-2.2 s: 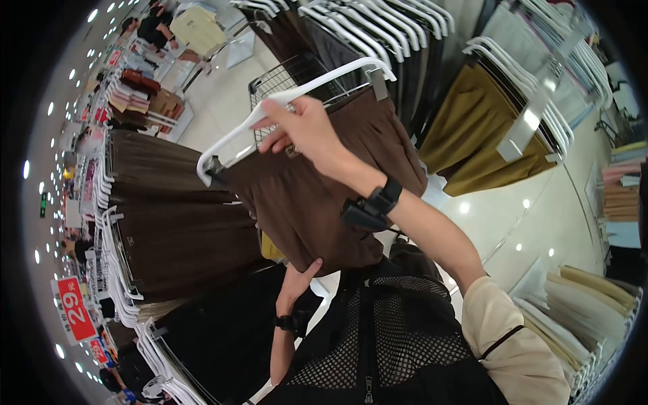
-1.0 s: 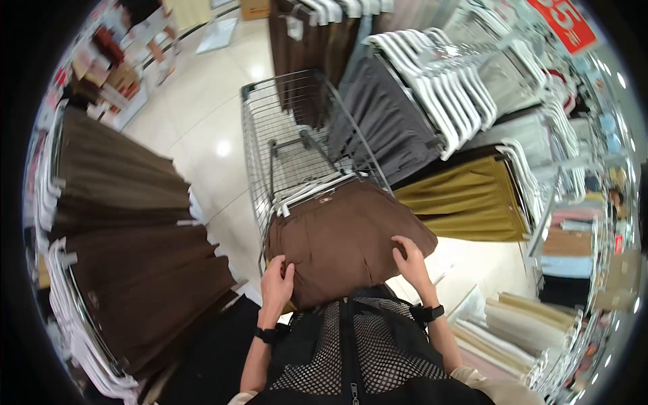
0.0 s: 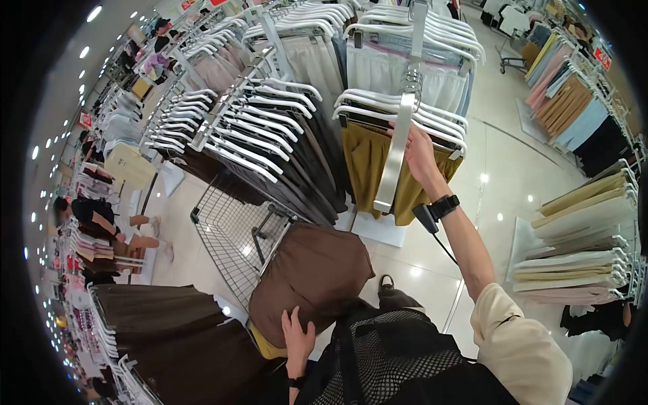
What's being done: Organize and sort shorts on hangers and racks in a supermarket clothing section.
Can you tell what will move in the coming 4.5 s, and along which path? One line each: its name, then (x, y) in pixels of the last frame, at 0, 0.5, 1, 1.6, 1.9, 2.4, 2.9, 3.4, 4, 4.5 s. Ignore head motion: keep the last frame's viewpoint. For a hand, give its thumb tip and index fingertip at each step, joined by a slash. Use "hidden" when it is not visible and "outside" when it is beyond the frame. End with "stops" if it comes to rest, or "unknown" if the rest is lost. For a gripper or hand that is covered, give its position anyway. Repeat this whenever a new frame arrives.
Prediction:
mustard shorts on white hanger: (395, 170) (415, 200) (449, 248) (418, 281) (355, 292) (265, 285) (286, 288) (281, 286) (282, 280) (282, 280)
left hand: (311, 324)/(296, 308) (351, 298)/(342, 275) (420, 276)/(423, 241) (377, 313)/(371, 296) (342, 337)/(336, 329) (269, 341)/(272, 338) (257, 327)/(256, 327) (257, 322)/(253, 319) (249, 324)/(244, 318) (247, 326)/(242, 317)
right hand: (411, 122)/(398, 121) (466, 183)/(450, 180) (501, 261)/(493, 248) (382, 346)/(367, 329) (287, 341)/(270, 328) (179, 252)/(181, 256) (237, 243)/(242, 235) (305, 256)/(297, 243) (326, 235)/(338, 234) (326, 235)/(339, 234)

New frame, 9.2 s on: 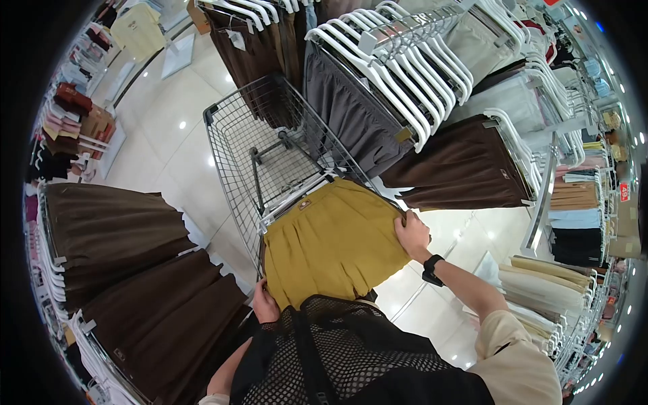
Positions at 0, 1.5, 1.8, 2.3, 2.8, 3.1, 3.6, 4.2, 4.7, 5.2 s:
right hand: (401, 218)/(407, 220) (400, 218)/(407, 220) (399, 218)/(407, 220) (400, 219)/(407, 221) (400, 219)/(407, 221) (400, 219)/(407, 221) (400, 220)/(407, 221) (401, 222)/(407, 222) (450, 228)/(452, 217) (529, 185)/(541, 178)

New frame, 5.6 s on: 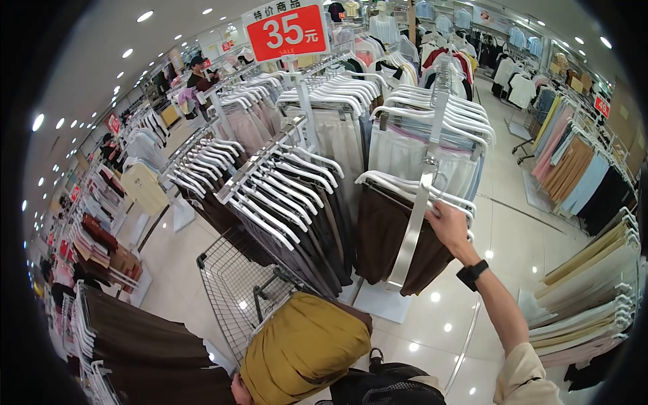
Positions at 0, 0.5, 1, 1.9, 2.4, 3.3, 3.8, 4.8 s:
brown shorts on white hanger: (405, 238) (409, 294) (373, 374) (262, 331) (285, 352) (280, 350) (309, 343) (309, 343)
brown shorts on white hanger: hidden (400, 237) (400, 237) (400, 237) (400, 237) (400, 237) (400, 237) (407, 305)
left hand: (242, 378)/(244, 372) (244, 377)/(243, 373) (242, 380)/(242, 374) (252, 384)/(272, 380) (263, 391)/(264, 385) (268, 390)/(247, 371) (312, 381)/(298, 364) (392, 354)/(377, 319)
right hand: (425, 211)/(435, 210) (445, 304)/(465, 301) (383, 385)/(414, 375) (194, 278)/(201, 265) (262, 313)/(264, 311) (329, 361)/(319, 349) (436, 228)/(446, 210) (475, 301)/(492, 293)

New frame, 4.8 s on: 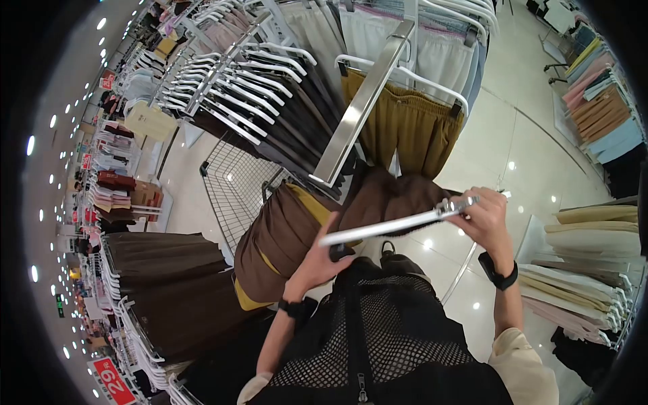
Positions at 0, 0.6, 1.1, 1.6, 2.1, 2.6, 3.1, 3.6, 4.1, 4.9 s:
brown shorts on white hanger: (390, 202) (312, 286) (259, 248) (280, 232) (282, 241) (282, 242) (295, 236) stops
mustard shorts on white hanger: (403, 127) (403, 127) (403, 127) (403, 127) (403, 127) (403, 127) (403, 127) (401, 126) (399, 135) (391, 202)
left hand: (350, 258)/(336, 216) (328, 288)/(321, 265) (267, 293)/(266, 285) (236, 282)/(238, 278) (239, 279)/(238, 274) (237, 275)/(236, 270) (268, 286)/(255, 276) (270, 283)/(257, 273) (272, 281)/(260, 271) (346, 241)/(324, 203)
right hand: (442, 216)/(464, 212) (292, 275)/(292, 261) (188, 212)/(192, 202) (232, 187)/(232, 181) (275, 236)/(271, 224) (290, 246)/(285, 233) (340, 218)/(335, 209) (414, 72)/(404, 74) (420, 80)/(412, 92) (472, 180)/(441, 196)

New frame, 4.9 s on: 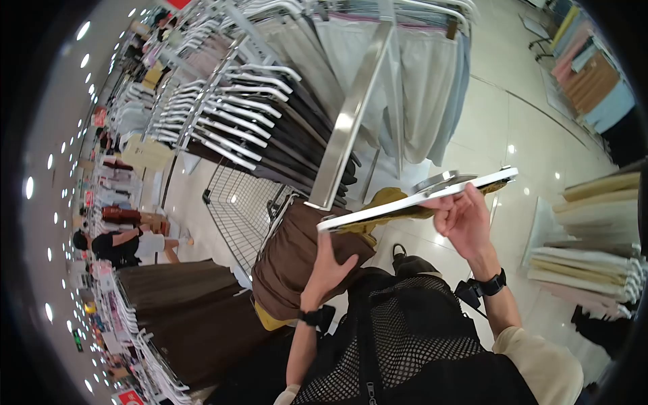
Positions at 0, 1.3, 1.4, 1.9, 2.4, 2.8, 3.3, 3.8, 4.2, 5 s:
mustard shorts on white hanger: (395, 208) (324, 287) (316, 293) (271, 275) (287, 249) (288, 253) (310, 259) (284, 266) (281, 255) (281, 255)
left hand: (353, 255)/(327, 220) (362, 313)/(363, 300) (354, 317)/(354, 305) (305, 328)/(307, 325) (277, 317)/(286, 326) (276, 320)/(277, 335) (274, 320)/(278, 334) (264, 317)/(271, 326) (256, 313)/(259, 318) (253, 299)/(255, 299)
right hand: (472, 181)/(443, 202) (379, 356)/(261, 323) (335, 363)/(238, 324) (185, 290)/(161, 276) (208, 196)/(209, 202) (206, 199)/(205, 211) (259, 198)/(262, 210) (243, 233)/(248, 231) (312, 210)/(313, 196) (316, 204)/(325, 203)

